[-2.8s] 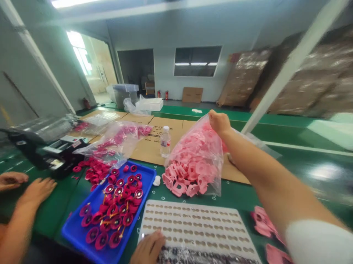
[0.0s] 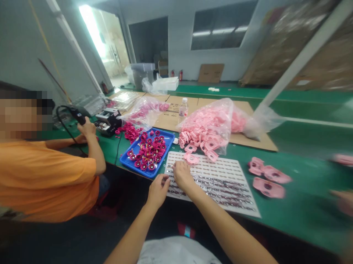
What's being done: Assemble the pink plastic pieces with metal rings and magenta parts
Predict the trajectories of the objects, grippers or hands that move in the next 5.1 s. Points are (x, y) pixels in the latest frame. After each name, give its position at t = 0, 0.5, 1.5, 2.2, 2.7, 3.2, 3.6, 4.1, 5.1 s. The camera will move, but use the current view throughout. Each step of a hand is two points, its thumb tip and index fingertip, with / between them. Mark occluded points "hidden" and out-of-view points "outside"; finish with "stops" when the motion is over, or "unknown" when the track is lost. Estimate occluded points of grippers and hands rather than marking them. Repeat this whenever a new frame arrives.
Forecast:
pink plastic shell: (191, 158) (191, 158) (191, 158) (188, 160) (189, 171) (186, 173) (180, 176) (136, 183) (159, 168)
small metal ring: hidden (190, 179) (223, 187) (222, 194) (201, 170) hidden hidden hidden hidden
left hand: (169, 180)/(170, 178) (189, 181)/(190, 183) (191, 171)/(188, 176) (195, 158)/(197, 157) (193, 172)/(192, 170) (191, 176)/(192, 166) (180, 181)/(183, 172) (131, 184)/(136, 177) (152, 165)/(160, 161)
right hand: (176, 168)/(175, 168) (197, 185)/(194, 182) (228, 189)/(225, 195) (222, 194)/(221, 199) (210, 172)/(207, 172) (198, 170)/(195, 169) (184, 170)/(181, 166) (152, 171)/(151, 167) (167, 166)/(168, 162)

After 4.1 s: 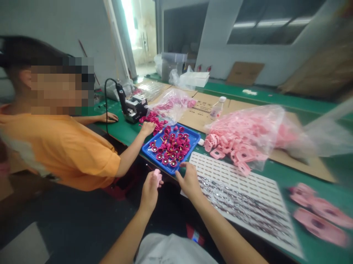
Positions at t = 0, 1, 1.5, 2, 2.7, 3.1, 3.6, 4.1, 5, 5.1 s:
pink plastic shell: (158, 177) (184, 167) (190, 168) (192, 173) (199, 180) (206, 178) (263, 181) (276, 168) (279, 171) (279, 171)
round magenta part: hidden (202, 170) (214, 178) (212, 182) (219, 186) (233, 187) hidden hidden hidden hidden
small metal ring: hidden hidden hidden hidden hidden hidden hidden hidden (224, 179) (231, 183)
left hand: (159, 178)/(163, 172) (182, 164)/(190, 161) (188, 167)/(199, 162) (190, 173)/(201, 166) (212, 193)/(214, 173) (229, 186)/(229, 178) (245, 199)/(245, 192) (205, 189)/(204, 181) (220, 181)/(222, 179) (230, 182)/(231, 182)
right hand: (181, 170)/(180, 165) (202, 170)/(202, 165) (213, 182)/(211, 173) (213, 186)/(210, 177) (227, 187)/(222, 188) (256, 204)/(249, 190) (305, 194)/(297, 183) (296, 167)/(304, 166) (242, 187)/(235, 183) (248, 191)/(240, 186)

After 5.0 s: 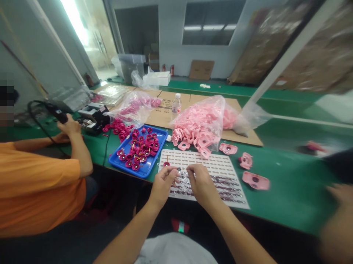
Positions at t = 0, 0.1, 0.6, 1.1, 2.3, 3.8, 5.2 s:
pink plastic shell: (205, 153) (205, 153) (205, 153) (205, 153) (199, 173) (156, 173) (219, 179)
round magenta part: (166, 165) (166, 165) (166, 165) (166, 165) (166, 165) (171, 184) hidden
small metal ring: (179, 169) (183, 171) (207, 178) (251, 188) (214, 171) hidden hidden
left hand: (175, 173)/(179, 170) (182, 171)/(185, 170) (204, 178)/(205, 178) (211, 163)/(208, 166) (212, 180)/(211, 175) (147, 174)/(160, 165) (214, 187)/(216, 181)
right hand: (192, 172)/(188, 170) (194, 175)/(190, 172) (215, 181)/(214, 182) (261, 192)/(258, 197) (224, 175)/(220, 175) (169, 191)/(168, 180) (233, 183)/(231, 171)

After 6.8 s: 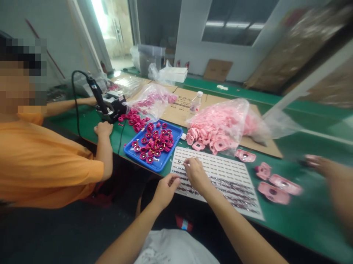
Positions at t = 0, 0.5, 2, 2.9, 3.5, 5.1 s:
pink plastic shell: (199, 146) (199, 146) (201, 145) (204, 173) (160, 179) (187, 175)
small metal ring: (185, 163) (196, 171) (259, 193) hidden hidden hidden
left hand: (179, 180)/(182, 177) (192, 172)/(194, 171) (217, 149)/(213, 144) (222, 179)/(219, 179) (167, 183)/(165, 171) (202, 183)/(201, 168)
right hand: (188, 166)/(185, 166) (204, 173)/(201, 174) (263, 195)/(259, 198) (228, 171)/(224, 165) (173, 173)/(167, 171) (215, 188)/(211, 176)

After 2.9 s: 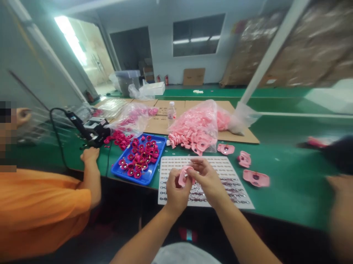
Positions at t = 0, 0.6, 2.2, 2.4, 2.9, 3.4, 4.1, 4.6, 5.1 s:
pink plastic shell: (185, 175) (147, 192) (170, 181) (172, 182) (188, 176) (264, 165) stops
small metal ring: hidden hidden hidden hidden hidden hidden hidden (172, 178) (192, 178)
left hand: (191, 177)/(188, 178) (147, 194)/(145, 183) (170, 186)/(174, 171) (177, 187)/(178, 173) (203, 179)/(203, 171) (190, 188)/(189, 180) (169, 192)/(171, 194) (170, 182)/(172, 181) (189, 179)/(192, 180)
right hand: (193, 169)/(191, 164) (153, 182)/(149, 182) (182, 187)/(179, 177) (185, 186)/(182, 178) (209, 185)/(204, 170) (284, 157)/(284, 157) (170, 177)/(170, 178) (178, 181)/(175, 181) (199, 178)/(198, 183)

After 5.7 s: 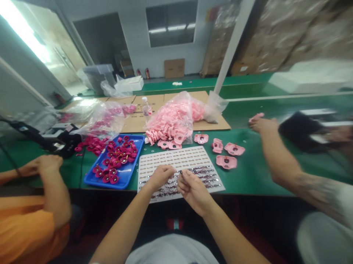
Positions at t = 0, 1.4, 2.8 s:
pink plastic shell: (164, 144) (160, 163) (102, 202)
small metal ring: (181, 172) (150, 161) hidden
left hand: (174, 170)/(173, 177) (148, 168)/(152, 167) (48, 223)/(70, 202)
right hand: (187, 172)/(186, 179) (156, 160)/(156, 162) (103, 187)/(95, 185)

